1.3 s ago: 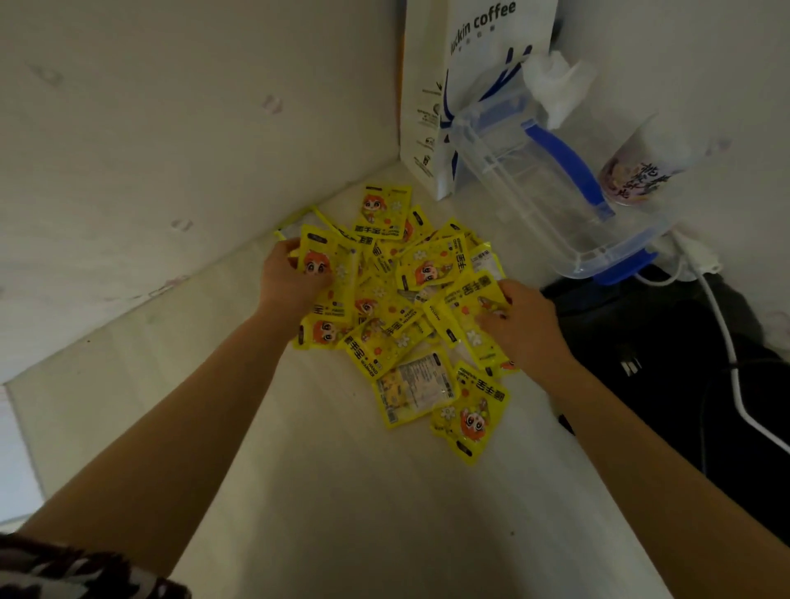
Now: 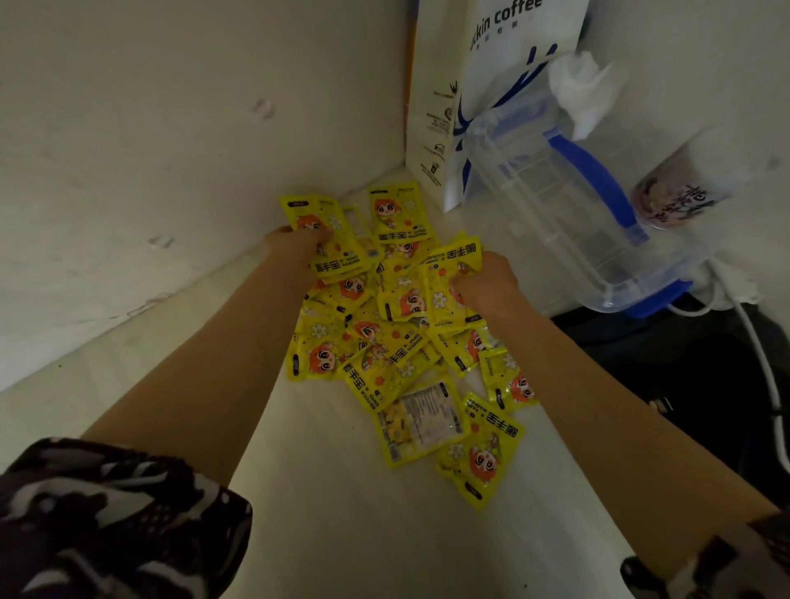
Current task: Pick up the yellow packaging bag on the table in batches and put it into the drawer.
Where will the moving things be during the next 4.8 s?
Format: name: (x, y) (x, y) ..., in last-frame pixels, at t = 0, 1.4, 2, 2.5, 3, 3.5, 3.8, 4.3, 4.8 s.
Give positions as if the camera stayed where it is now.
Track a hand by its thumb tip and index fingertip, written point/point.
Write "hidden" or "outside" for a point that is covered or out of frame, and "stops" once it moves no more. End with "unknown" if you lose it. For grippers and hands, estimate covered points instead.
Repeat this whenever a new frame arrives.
bunch of yellow packets: (323, 235) (333, 499) outside outside outside outside outside outside outside
bunch of yellow packets: (442, 284) (482, 471) outside outside outside outside outside outside outside
left hand: (338, 235)/(321, 227) (334, 517)/(331, 495) outside outside outside outside outside outside outside
right hand: (456, 281)/(461, 276) (503, 495)/(509, 458) outside outside outside outside unknown

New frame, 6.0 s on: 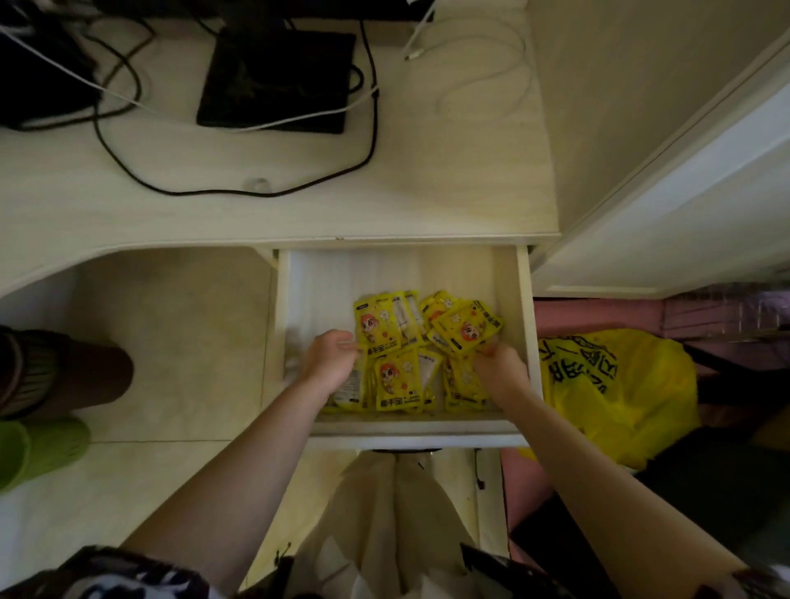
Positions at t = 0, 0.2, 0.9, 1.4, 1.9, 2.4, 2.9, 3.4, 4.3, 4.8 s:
left hand: (356, 349)/(353, 335) (339, 372)/(337, 360) (80, 550)/(88, 525) outside outside outside outside outside outside outside
right hand: (480, 356)/(474, 364) (452, 368)/(448, 364) (189, 482)/(196, 448) outside outside outside outside outside outside outside

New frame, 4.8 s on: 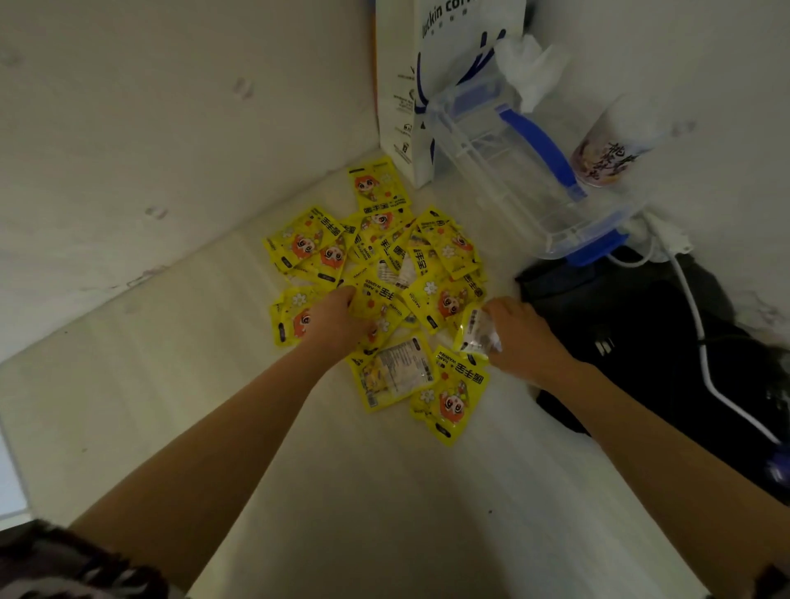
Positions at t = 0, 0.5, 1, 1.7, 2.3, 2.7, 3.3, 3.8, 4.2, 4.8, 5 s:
bunch of yellow packets: (375, 312) (374, 312) (364, 306) (400, 368) (386, 403) (366, 460) outside outside outside outside outside
bunch of yellow packets: (479, 332) (477, 345) (496, 333) (467, 391) (478, 398) (478, 467) outside outside outside outside outside
left hand: (377, 321)/(358, 302) (372, 324)/(356, 306) (370, 323)/(352, 295) (401, 374)/(388, 329) (397, 400)/(379, 376) (374, 464)/(360, 428) outside outside outside outside outside
right hand: (487, 351)/(485, 311) (487, 341)/(481, 307) (491, 336)/(509, 317) (450, 384)/(466, 378) (466, 390)/(486, 384) (468, 463)/(494, 451) outside outside outside outside outside

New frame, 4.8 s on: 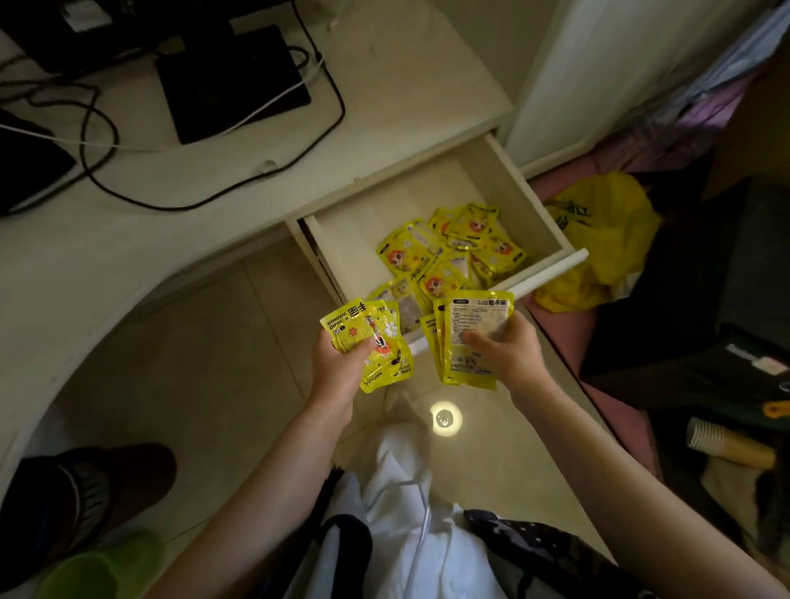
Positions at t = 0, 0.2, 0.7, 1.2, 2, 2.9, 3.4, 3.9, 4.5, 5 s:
bunch of yellow packets: (369, 343) (368, 297) (370, 261) (372, 262) (372, 267) (372, 267) hidden hidden hidden hidden
bunch of yellow packets: (472, 337) (458, 282) (417, 240) (420, 245) (414, 243) (414, 243) hidden hidden hidden hidden
left hand: (374, 339)/(359, 323) (373, 292)/(356, 279) (379, 262)/(355, 252) (371, 272)/(346, 270) (329, 322)/(310, 311) (118, 588)/(109, 579) outside outside outside outside
right hand: (461, 334)/(479, 318) (449, 275)/(466, 265) (411, 238)/(422, 231) (437, 232)/(441, 228) (389, 264)/(375, 253) (167, 459)/(163, 444) outside outside outside outside

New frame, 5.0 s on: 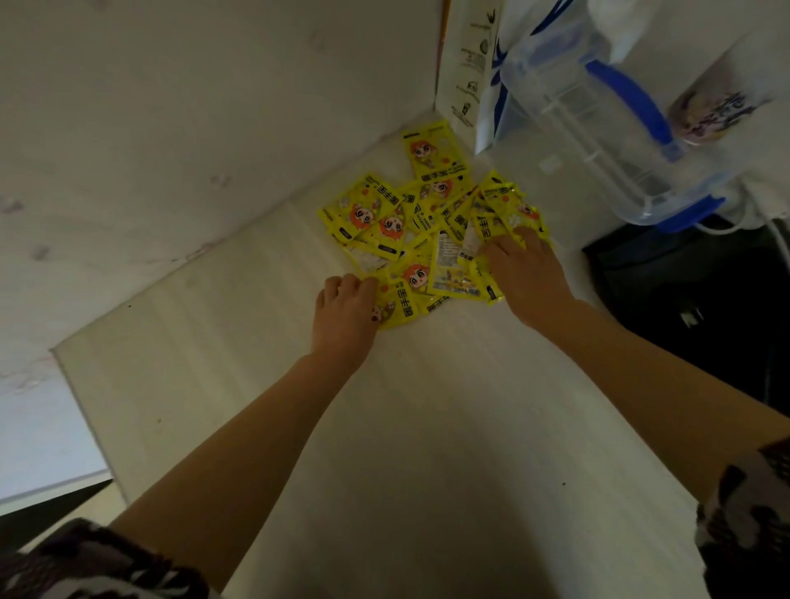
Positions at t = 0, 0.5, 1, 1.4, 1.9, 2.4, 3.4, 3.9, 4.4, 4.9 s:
bunch of yellow packets: (385, 304) (389, 333) (362, 203) (358, 200) (341, 215) (330, 212) (371, 239) (404, 300) (419, 381) (374, 521)
bunch of yellow packets: (506, 263) (487, 294) (505, 227) (503, 217) (502, 244) (511, 254) (518, 259) (522, 280) (500, 374) (470, 555)
left hand: (380, 309)/(372, 282) (374, 335)/(376, 305) (364, 227)/(353, 191) (367, 212)/(344, 195) (347, 222)/(323, 196) (336, 223)/(313, 196) (367, 241)/(347, 226) (392, 303)/(377, 283) (401, 383)/(411, 361) (381, 521)/(384, 477)
right hand: (521, 296)/(497, 266) (488, 318)/(482, 284) (506, 213)/(517, 203) (501, 216)/(514, 210) (496, 238)/(519, 211) (508, 254)/(516, 218) (520, 255)/(527, 226) (521, 263)/(532, 243) (496, 353)/(509, 333) (473, 537)/(491, 524)

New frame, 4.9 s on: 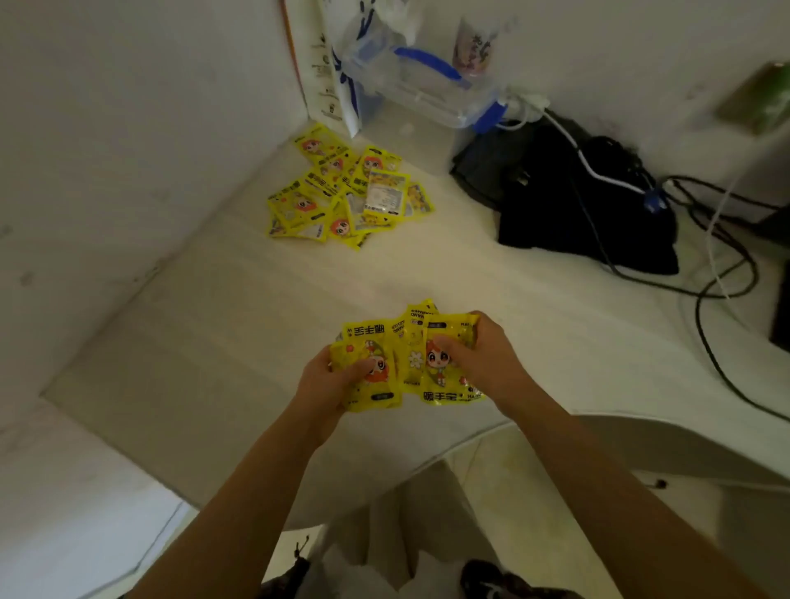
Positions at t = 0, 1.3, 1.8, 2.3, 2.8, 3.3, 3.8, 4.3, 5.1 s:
bunch of yellow packets: (369, 364) outside outside outside outside outside stops
bunch of yellow packets: (442, 354) outside outside outside outside outside outside stops
left hand: (375, 367)/(368, 348) outside outside outside outside outside outside outside outside
right hand: (435, 332)/(446, 327) outside outside outside outside outside outside outside outside

